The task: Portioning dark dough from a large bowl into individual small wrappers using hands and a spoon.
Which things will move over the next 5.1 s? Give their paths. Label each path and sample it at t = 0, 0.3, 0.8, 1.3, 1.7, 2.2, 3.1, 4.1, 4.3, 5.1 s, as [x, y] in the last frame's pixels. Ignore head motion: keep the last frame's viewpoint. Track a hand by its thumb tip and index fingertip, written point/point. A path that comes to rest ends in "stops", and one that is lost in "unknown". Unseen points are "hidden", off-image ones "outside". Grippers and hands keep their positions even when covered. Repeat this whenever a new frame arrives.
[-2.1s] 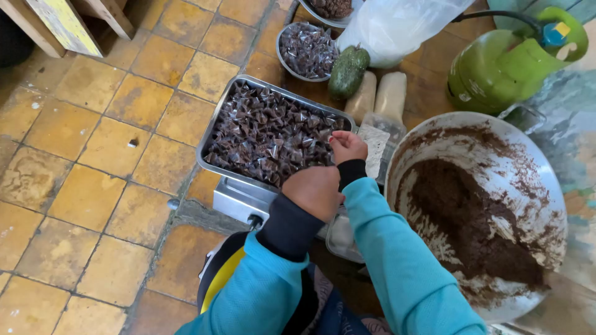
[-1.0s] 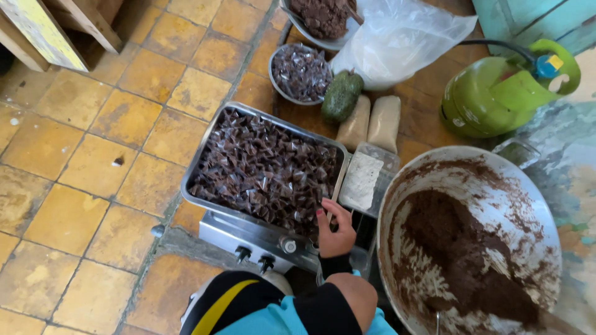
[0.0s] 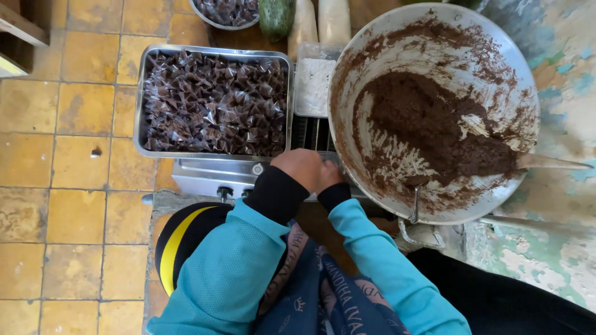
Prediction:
metal spoon: [415, 197] [415, 197] [415, 197] [415, 197] [414, 191] [413, 183] [427, 156] [511, 139] [496, 139] [484, 134]
small clear plastic dough wrapper: hidden hidden hidden hidden hidden [432, 163] [404, 158] [439, 114] [435, 114] [430, 124]
left hand: [313, 168]/[310, 170] [306, 162]/[304, 165] [311, 159]/[304, 162] [308, 174]/[308, 159] [352, 166]/[346, 166] [429, 157]/[424, 160] [404, 149]/[401, 151] [424, 121]/[433, 111] [420, 120]/[426, 111] [420, 127]/[430, 122]
right hand: [313, 175]/[316, 169] [310, 166]/[317, 152] [310, 160]/[313, 150] [324, 171]/[326, 166] [403, 183]/[400, 178] [408, 201]/[405, 200] [427, 180]/[422, 166] [532, 154]/[517, 150] [508, 161]/[500, 157] [479, 159]/[482, 153]

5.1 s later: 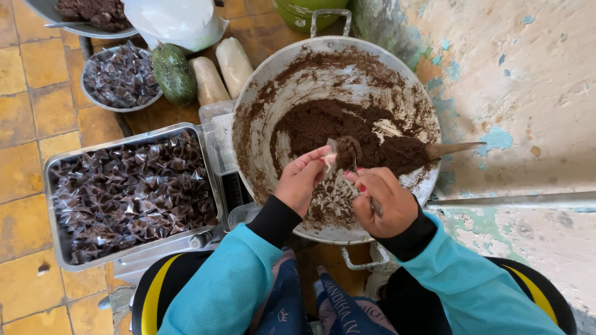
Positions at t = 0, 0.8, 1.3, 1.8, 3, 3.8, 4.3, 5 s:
metal spoon: [355, 167] [377, 157] [365, 170] [405, 166] [385, 183] [375, 181] [368, 182] [406, 182]
small clear plastic dough wrapper: [331, 153] [335, 151] [336, 155] [342, 159] [341, 160] [335, 161] stops
left hand: [322, 160]/[331, 150] [316, 154]/[325, 144] [319, 158]/[328, 147] [322, 161]/[334, 149] [329, 162]/[338, 152] [321, 158]/[331, 148] [323, 158]/[328, 142] [318, 156]/[318, 139]
right hand: [362, 189]/[361, 184] [395, 190]/[387, 178] [386, 203]/[371, 190] [415, 178]/[414, 165] [400, 198]/[393, 183] [396, 214]/[381, 199] [382, 214]/[374, 201] [432, 183]/[424, 172]

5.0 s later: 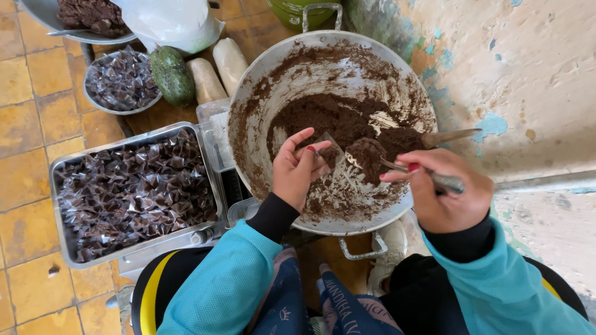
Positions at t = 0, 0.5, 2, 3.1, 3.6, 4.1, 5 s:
metal spoon: [391, 166] [375, 168] [368, 182] [370, 180] [377, 193] [354, 196] [339, 237]
small clear plastic dough wrapper: [328, 151] [326, 151] [321, 154] [323, 156] [322, 156] [322, 155] [334, 168]
left hand: [310, 148]/[311, 131] [310, 149]/[311, 133] [303, 151]/[303, 134] [308, 155]/[310, 138] [306, 155]/[306, 137] [309, 157]/[310, 141] [316, 169]/[325, 150]
right hand: [417, 166]/[408, 155] [394, 178]/[384, 166] [396, 213]/[376, 205] [394, 216]/[372, 206] [395, 222]/[378, 211] [366, 233]/[352, 220] [354, 218]/[352, 210]

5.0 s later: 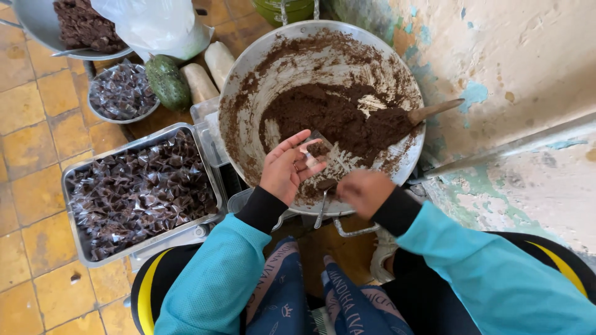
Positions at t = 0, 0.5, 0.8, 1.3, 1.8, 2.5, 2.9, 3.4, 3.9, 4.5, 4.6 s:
small clear plastic dough wrapper: [318, 149] [325, 157] [326, 159] [327, 162] [329, 165] [336, 166] stops
left hand: [300, 150]/[308, 133] [309, 155]/[315, 138] [311, 162]/[317, 138] [310, 163]/[316, 138] [313, 165]/[317, 137] [319, 175]/[329, 140] [315, 166]/[320, 135] [317, 173]/[324, 137] [336, 183]/[323, 134] [326, 177]/[303, 120] [325, 179]/[304, 119]
right hand: [342, 195]/[340, 189] [357, 170]/[342, 158] [360, 160]/[351, 153] [350, 164]/[341, 164] [347, 169]/[345, 177] [349, 165]/[348, 173] [352, 167]/[352, 158] [340, 167]/[343, 159] [340, 168]/[349, 158] [337, 175]/[334, 159] [338, 179]/[333, 160]

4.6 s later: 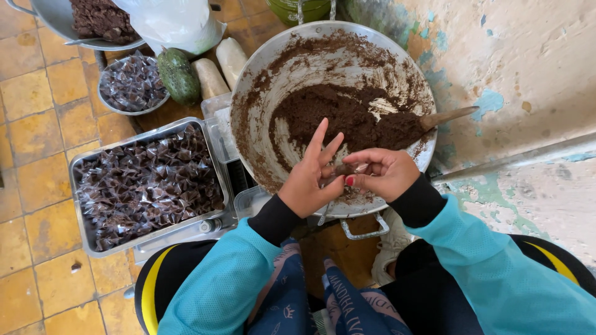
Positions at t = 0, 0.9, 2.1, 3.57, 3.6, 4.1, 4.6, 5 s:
small clear plastic dough wrapper: [347, 170] [338, 177] [343, 174] [343, 168] [343, 168] [340, 170] [339, 182] [333, 163]
left hand: [339, 180]/[321, 119] [332, 177]/[328, 122] [336, 170]/[342, 164] [331, 169]/[334, 160] [331, 169]/[334, 160] [331, 172]/[335, 162] [329, 172]/[337, 175] [321, 165]/[327, 141]
right hand: [352, 181]/[346, 162] [346, 178]/[341, 169] [350, 178]/[351, 167] [359, 166]/[351, 162] [359, 166]/[351, 162] [354, 170]/[350, 166] [352, 172]/[332, 171] [348, 164]/[342, 150]

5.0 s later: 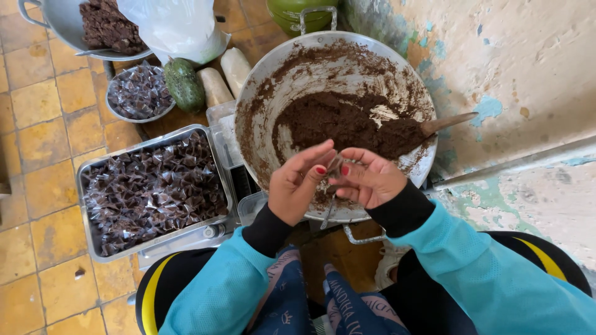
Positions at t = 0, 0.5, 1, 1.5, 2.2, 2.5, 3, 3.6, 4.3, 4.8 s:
small clear plastic dough wrapper: [335, 167] [332, 155] [327, 153] [327, 155] [326, 160] [327, 161] [326, 161] [325, 161] [292, 173] [247, 176]
left hand: [324, 170]/[330, 146] [321, 166]/[323, 150] [320, 165]/[319, 147] [320, 165]/[320, 146] [317, 164]/[322, 150] [318, 165]/[322, 152] [317, 168]/[321, 153] [325, 180]/[320, 150] [283, 185]/[278, 151] [168, 202]/[162, 183]
right hand: [351, 169]/[344, 155] [339, 157]/[338, 137] [335, 161]/[333, 141] [336, 161]/[334, 148] [336, 166]/[336, 156] [336, 166]/[336, 154] [335, 168]/[333, 155] [337, 165]/[337, 153] [308, 173]/[303, 165] [261, 175]/[256, 168]

